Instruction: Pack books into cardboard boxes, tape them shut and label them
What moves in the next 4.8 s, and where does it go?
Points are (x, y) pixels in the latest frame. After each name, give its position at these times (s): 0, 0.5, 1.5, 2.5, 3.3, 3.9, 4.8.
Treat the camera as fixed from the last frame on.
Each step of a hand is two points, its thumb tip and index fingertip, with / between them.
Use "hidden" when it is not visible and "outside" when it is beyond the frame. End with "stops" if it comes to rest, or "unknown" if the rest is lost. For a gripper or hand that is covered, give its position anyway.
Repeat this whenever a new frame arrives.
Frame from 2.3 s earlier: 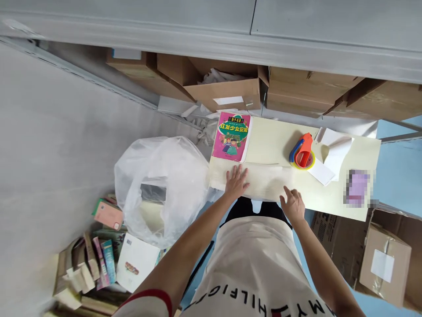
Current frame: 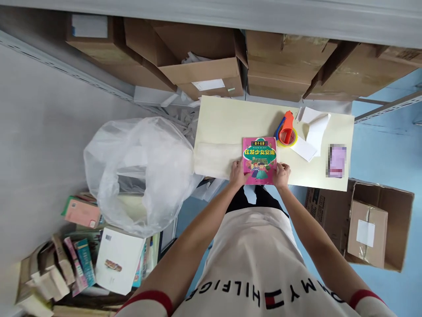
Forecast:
pink children's books: (259, 160) (259, 160) (258, 155) (247, 152) (250, 152) (231, 153) (214, 121)
white foam wrapping sheet: (221, 160) (220, 160) (221, 151) (241, 154) (245, 156) (227, 155) (211, 124)
right hand: (274, 170)/(274, 164) (270, 163)/(275, 160) (254, 165)/(261, 163) (255, 167)/(267, 160) (245, 166)/(251, 158) (240, 169)/(250, 159) (226, 144)/(231, 129)

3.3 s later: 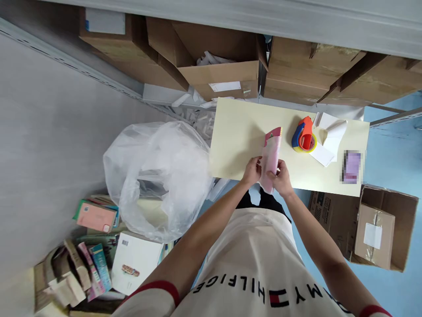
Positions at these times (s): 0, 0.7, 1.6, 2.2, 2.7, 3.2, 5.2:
pink children's books: (271, 157) (247, 156) (233, 125) (230, 125) (231, 119) stops
white foam wrapping sheet: (270, 162) (246, 159) (231, 129) stops
left hand: (262, 167)/(263, 158) (233, 165)/(231, 157) (221, 143)/(217, 132) (227, 145)/(218, 130) (242, 179)/(241, 171) (221, 243)/(216, 232) unknown
right hand: (267, 172)/(272, 163) (256, 173)/(264, 163) (243, 147)/(247, 132) (244, 154)/(253, 138) (270, 183)/(273, 166) (234, 220)/(231, 206) outside

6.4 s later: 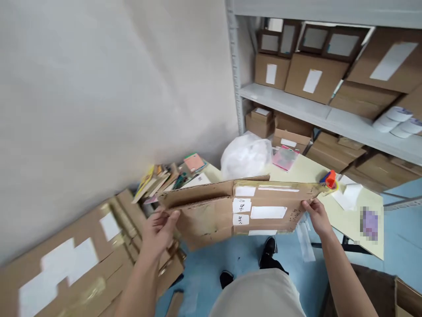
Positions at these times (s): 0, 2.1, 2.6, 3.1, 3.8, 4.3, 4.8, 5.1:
cardboard box with white labels: (239, 210) (301, 155) (298, 154) (301, 154) (302, 154) (301, 156) (297, 159) (299, 161)
left hand: (177, 210)/(169, 216) (283, 153)/(276, 151) unknown
right hand: (302, 198)/(300, 196) (321, 161)/(321, 158) (329, 159)/(328, 158) (320, 158)/(319, 145) (322, 165)/(308, 150) (328, 159)/(337, 150) (317, 157)/(316, 152) (316, 157)/(316, 153)

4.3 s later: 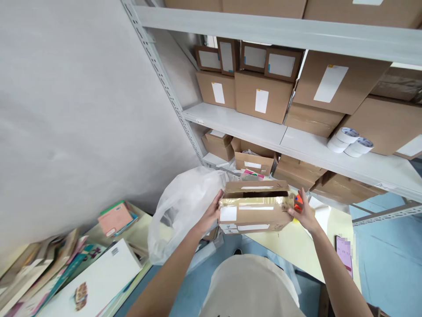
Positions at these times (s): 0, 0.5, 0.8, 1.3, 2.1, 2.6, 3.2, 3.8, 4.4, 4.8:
cardboard box with white labels: (255, 207) (255, 205) (259, 205) (258, 215) (263, 206) (263, 209) (259, 215) (254, 216) (254, 215) (256, 211)
orange and blue tape dispenser: (298, 203) (298, 203) (298, 203) (298, 203) (308, 209) (295, 203) (270, 193) (263, 198) (269, 199) (269, 199)
left hand: (221, 206)/(223, 188) (235, 201)/(225, 185) (239, 199)/(231, 185) (252, 217)/(248, 197) (269, 220)/(261, 200) (266, 221)/(257, 200) (262, 231)/(258, 208) (260, 194)/(261, 202) (226, 204)/(226, 210) (237, 209)/(231, 194)
right hand: (289, 206)/(300, 186) (278, 198)/(278, 188) (278, 197)/(280, 187) (280, 211)/(281, 202) (297, 230)/(293, 223) unknown

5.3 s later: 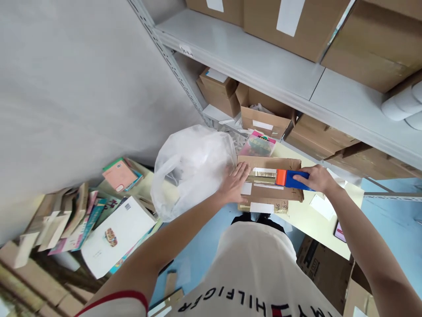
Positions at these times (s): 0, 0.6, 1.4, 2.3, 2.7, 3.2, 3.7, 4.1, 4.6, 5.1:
cardboard box with white labels: (266, 184) (268, 182) (271, 181) (276, 180) (259, 181) (260, 182) (258, 183) (259, 186) (261, 190) (270, 187)
orange and blue tape dispenser: (293, 180) (315, 178) (318, 176) (318, 171) (304, 188) (321, 191) (313, 193) (306, 194) (308, 197) (308, 197)
left hand: (246, 201)/(249, 168) (259, 205)/(256, 168) (282, 191)/(281, 157) (282, 191)/(280, 157) (299, 202)/(298, 166) (293, 197)/(296, 174) (298, 200)/(296, 193) (245, 180)/(230, 164) (226, 178)/(236, 170) (252, 150)/(256, 156)
right hand: (291, 176)/(295, 174) (313, 174)/(313, 177) (320, 174)/(318, 176) (316, 167)/(321, 172) (306, 184)/(311, 191) (317, 188)/(326, 193) unknown

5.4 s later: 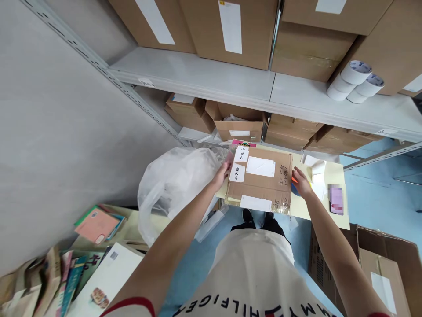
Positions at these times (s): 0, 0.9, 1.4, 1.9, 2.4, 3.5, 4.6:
pink children's books: (243, 144) (243, 144) (243, 144) (243, 144) (243, 144) hidden (276, 164)
white foam wrapping sheet: (240, 155) (240, 155) (240, 155) (240, 155) (240, 155) hidden (273, 165)
cardboard box with white labels: (260, 180) (262, 176) (267, 178) (274, 183) (273, 175) (271, 173) (281, 182)
left hand: (225, 161)/(233, 162) (224, 169)/(228, 164) (233, 173)/(236, 170) (252, 207)/(235, 173) (250, 201)/(240, 172) unknown
right hand: (295, 171)/(291, 167) (298, 182)/(297, 168) (288, 178)/(284, 175) (286, 204)/(288, 177) (288, 160)/(294, 155) (245, 197)/(243, 176) (300, 164)/(293, 154)

